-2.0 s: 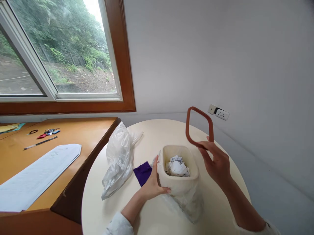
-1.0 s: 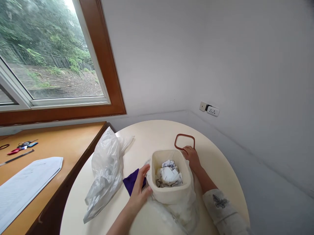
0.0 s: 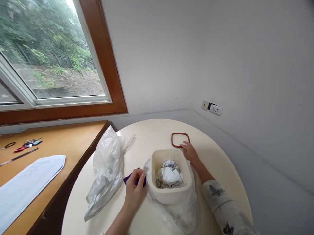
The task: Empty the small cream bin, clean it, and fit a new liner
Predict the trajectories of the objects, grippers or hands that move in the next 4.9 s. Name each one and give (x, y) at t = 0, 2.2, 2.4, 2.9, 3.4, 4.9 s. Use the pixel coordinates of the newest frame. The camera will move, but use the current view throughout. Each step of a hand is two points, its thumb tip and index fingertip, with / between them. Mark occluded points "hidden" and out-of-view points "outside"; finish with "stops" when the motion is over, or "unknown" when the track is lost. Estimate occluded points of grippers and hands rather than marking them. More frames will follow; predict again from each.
small cream bin: (170, 179) (170, 179) (170, 179) (170, 179) (170, 179) (166, 171)
white liner bag with crumpled paper: (173, 189) (178, 185) (185, 190) (176, 202) (169, 164) hidden
left hand: (144, 173)/(145, 177) (128, 161)/(127, 162) (122, 173)/(120, 172) (94, 200)/(91, 207) (96, 127)/(98, 130) (163, 176)/(160, 174)
right hand: (184, 148)/(180, 145) (223, 148)/(219, 154) (233, 153)/(231, 160) (248, 234)/(218, 177) (230, 142)/(226, 145) unknown

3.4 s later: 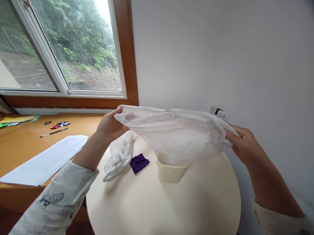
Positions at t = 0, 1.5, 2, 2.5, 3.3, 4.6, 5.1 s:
small cream bin: (172, 167) (170, 150) (161, 136) stops
white liner bag with crumpled paper: (174, 134) hidden hidden (176, 153) (162, 184) (166, 179) (169, 182)
left hand: (125, 109)/(127, 111) (166, 156)/(164, 155) (181, 166)/(175, 135) (174, 161)/(175, 168) (169, 171)/(170, 173) (163, 160)/(162, 142) (161, 158)/(167, 145)

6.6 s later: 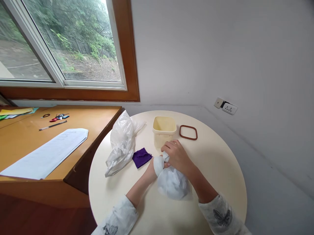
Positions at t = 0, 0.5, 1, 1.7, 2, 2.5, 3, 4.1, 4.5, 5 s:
white liner bag with crumpled paper: (172, 178) (170, 164) (171, 151) (165, 155) (172, 162) (172, 166) (174, 172) (176, 171) (177, 171) (181, 176)
left hand: (171, 165)/(167, 164) (168, 158)/(167, 154) (163, 158)/(165, 158) (167, 162)/(169, 163) (170, 166)/(171, 163) (168, 160)/(168, 169) (168, 162)/(163, 172) (167, 166)/(161, 173) (164, 177)/(165, 178) (159, 171)/(167, 174)
right hand: (170, 153)/(163, 153) (195, 138)/(193, 129) (156, 167)/(155, 161) (171, 159)/(166, 152) (176, 154)/(173, 149) (174, 157)/(170, 152) (172, 158)/(168, 157) (178, 155)/(175, 159) (182, 155)/(171, 154) (182, 159)/(176, 164)

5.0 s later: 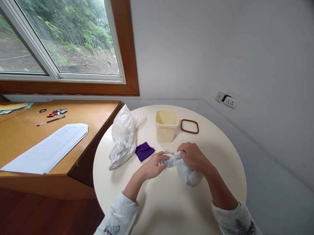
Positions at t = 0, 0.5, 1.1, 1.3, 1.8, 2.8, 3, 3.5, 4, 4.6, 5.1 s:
white liner bag with crumpled paper: (184, 168) (182, 169) (179, 169) (177, 168) (176, 164) (180, 153) (192, 153) (206, 146) (211, 146) (210, 144) (209, 143)
left hand: (163, 164)/(171, 166) (168, 162)/(168, 160) (164, 157)/(160, 156) (164, 155)/(159, 155) (155, 153)/(150, 153) (161, 156)/(163, 147) (162, 153)/(165, 144) (164, 156)/(167, 153) (146, 145)/(146, 143) (130, 145)/(119, 136) (128, 147)/(125, 140)
right hand: (185, 152)/(180, 157) (184, 155)/(181, 159) (181, 158)/(172, 151) (172, 174)/(169, 148) (181, 170)/(175, 161) (188, 155)/(181, 150) (202, 147)/(195, 141) (207, 144)/(202, 137) (204, 146)/(199, 139) (211, 145)/(218, 136) (210, 145)/(216, 136)

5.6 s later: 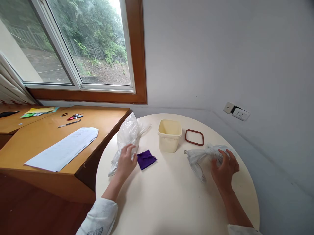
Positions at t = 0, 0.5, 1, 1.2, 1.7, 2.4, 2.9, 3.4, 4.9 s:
small cream bin: (170, 135) (170, 135) (170, 135) (170, 135) (170, 135) (170, 135) (170, 135) (170, 135) (163, 151)
purple cloth: (146, 159) (147, 158) (163, 176) (168, 175) (172, 173) (172, 165) (166, 163) (171, 166) (195, 146)
left hand: (136, 154)/(137, 147) (147, 163)/(150, 161) (164, 170)/(164, 166) (166, 170)/(163, 164) (166, 163)/(166, 165) (165, 159)/(171, 162) (162, 157)/(174, 158) (183, 175)/(182, 161) (156, 167)/(153, 167)
right hand: (215, 159)/(218, 152) (189, 165)/(185, 160) (161, 176)/(161, 164) (165, 170)/(164, 167) (172, 165)/(169, 166) (168, 169)/(168, 165) (164, 169)/(168, 154) unknown

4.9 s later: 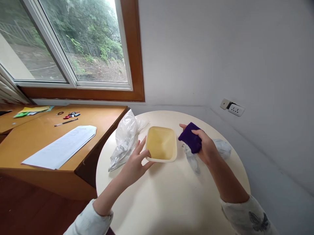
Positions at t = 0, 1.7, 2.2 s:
small cream bin: (161, 145) (168, 157) (167, 155)
purple cloth: (191, 137) (162, 150) (157, 163)
left hand: (155, 160)/(152, 161) (154, 172)/(155, 175) (155, 171)/(157, 172)
right hand: (192, 130)/(182, 126) (153, 163)/(158, 159) (161, 167)/(160, 170)

